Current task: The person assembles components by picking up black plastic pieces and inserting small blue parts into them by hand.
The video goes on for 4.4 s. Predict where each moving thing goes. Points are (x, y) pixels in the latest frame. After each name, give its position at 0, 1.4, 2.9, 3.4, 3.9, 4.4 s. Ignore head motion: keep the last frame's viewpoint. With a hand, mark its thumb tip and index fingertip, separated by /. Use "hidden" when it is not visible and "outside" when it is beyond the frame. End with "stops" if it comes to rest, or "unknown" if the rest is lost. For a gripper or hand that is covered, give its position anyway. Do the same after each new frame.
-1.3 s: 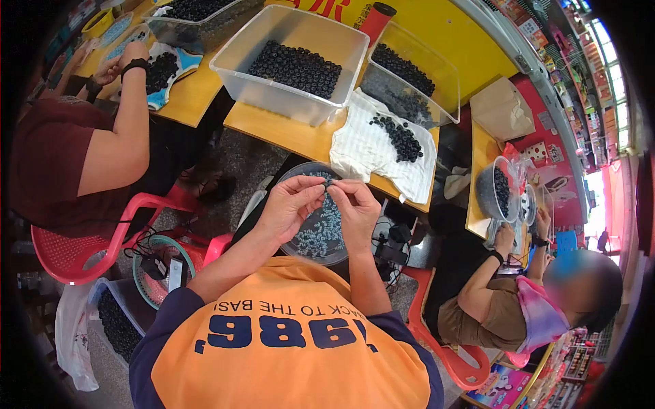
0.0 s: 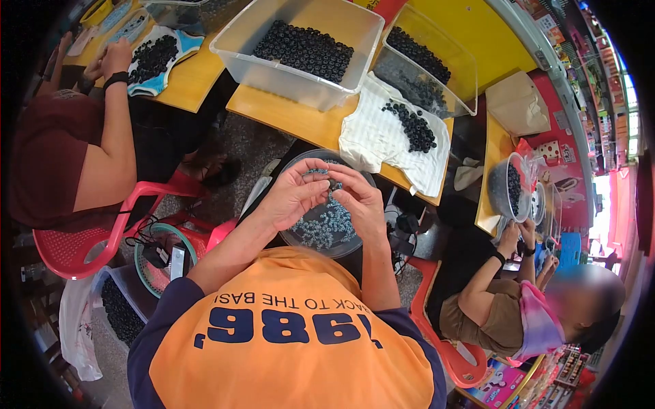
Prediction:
small black plastic piece: hidden (417, 146) (348, 175) (347, 181) (346, 185) (319, 164)
left hand: (322, 183)/(327, 167) (348, 75)/(356, 52) (346, 182)/(355, 161) (342, 185)/(350, 176) (339, 187)/(347, 180) (315, 174)/(319, 163)
right hand: (332, 196)/(332, 172) (426, 152)/(421, 143) (356, 182)/(359, 171) (353, 182)/(351, 177) (350, 187)/(350, 180) (397, 127)/(398, 124)

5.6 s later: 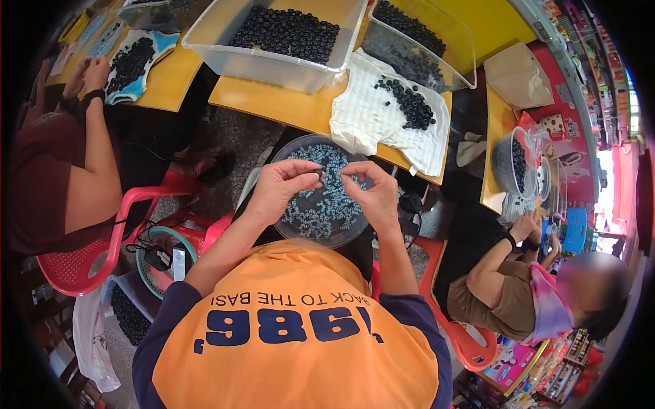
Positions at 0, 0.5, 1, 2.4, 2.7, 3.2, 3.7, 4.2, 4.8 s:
small black plastic piece: hidden hidden hidden hidden hidden hidden (413, 126) (410, 139) (361, 158)
left hand: (312, 177)/(317, 166) (310, 178)/(316, 169) (305, 179)/(313, 173) (314, 169)/(319, 162) (315, 178)/(321, 170) (324, 192)/(323, 175) (317, 29)/(320, 11) (371, 150)/(376, 141) (348, 155)/(354, 147)
right hand: (346, 179)/(346, 170) (329, 185)/(330, 177) (387, 111)/(386, 107) (330, 183)/(332, 173) (328, 192)/(334, 177) (329, 204)/(330, 190) (418, 131)/(415, 122) (411, 147)/(411, 136) (357, 170)/(363, 150)

